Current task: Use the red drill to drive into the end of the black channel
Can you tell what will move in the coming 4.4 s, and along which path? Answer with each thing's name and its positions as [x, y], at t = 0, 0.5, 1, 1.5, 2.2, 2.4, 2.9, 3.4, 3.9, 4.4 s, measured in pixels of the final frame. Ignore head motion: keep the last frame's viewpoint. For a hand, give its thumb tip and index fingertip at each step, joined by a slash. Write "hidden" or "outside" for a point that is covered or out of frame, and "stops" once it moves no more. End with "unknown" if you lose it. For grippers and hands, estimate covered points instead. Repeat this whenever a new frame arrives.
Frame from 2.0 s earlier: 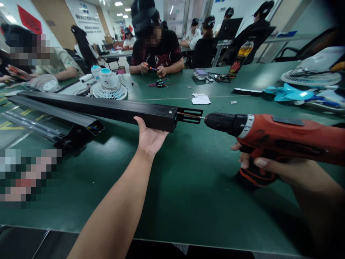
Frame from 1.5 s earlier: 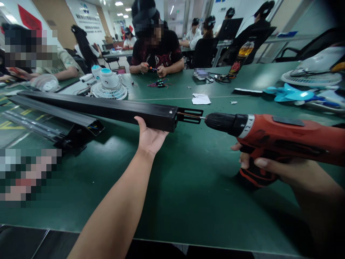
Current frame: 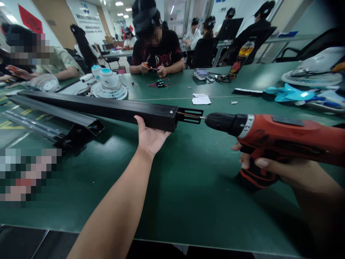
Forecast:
right hand: [252, 161]/[237, 146] [256, 162]/[237, 146] [253, 161]/[237, 146] [253, 161]/[237, 146] [253, 161]/[239, 150] [254, 161]/[239, 149] [255, 161]/[237, 146] [253, 164]/[237, 148] [257, 164]/[236, 145] [263, 162]/[237, 145]

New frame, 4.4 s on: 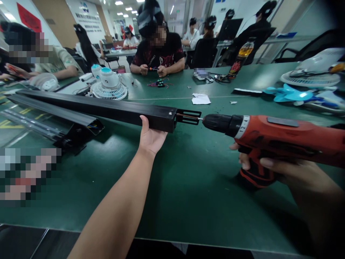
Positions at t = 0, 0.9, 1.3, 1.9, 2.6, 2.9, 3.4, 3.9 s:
red cordless drill: [273, 136] [271, 135] [271, 136] [272, 137] [273, 134] [281, 133] [281, 131] [277, 131]
left hand: [140, 110]/[154, 106] [130, 121]/[151, 108] [132, 122]/[151, 109] [130, 121]/[151, 107] [130, 118]/[150, 103] stops
right hand: [263, 162]/[237, 145] [255, 160]/[237, 146] [253, 161]/[236, 146] [252, 161]/[235, 146] [253, 156]/[238, 144] [259, 155]/[244, 144] [257, 152]/[242, 140] [255, 152]/[241, 140]

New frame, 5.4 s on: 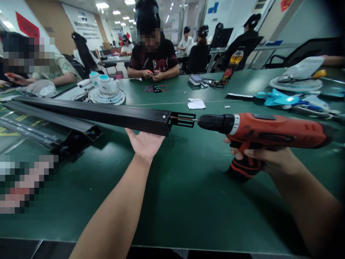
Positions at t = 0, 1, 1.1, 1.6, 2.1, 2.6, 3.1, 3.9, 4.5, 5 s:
right hand: [243, 151]/[233, 139] [242, 151]/[232, 140] [244, 151]/[232, 138] [261, 148]/[234, 135] [252, 148]/[233, 136] [241, 152]/[233, 139] unknown

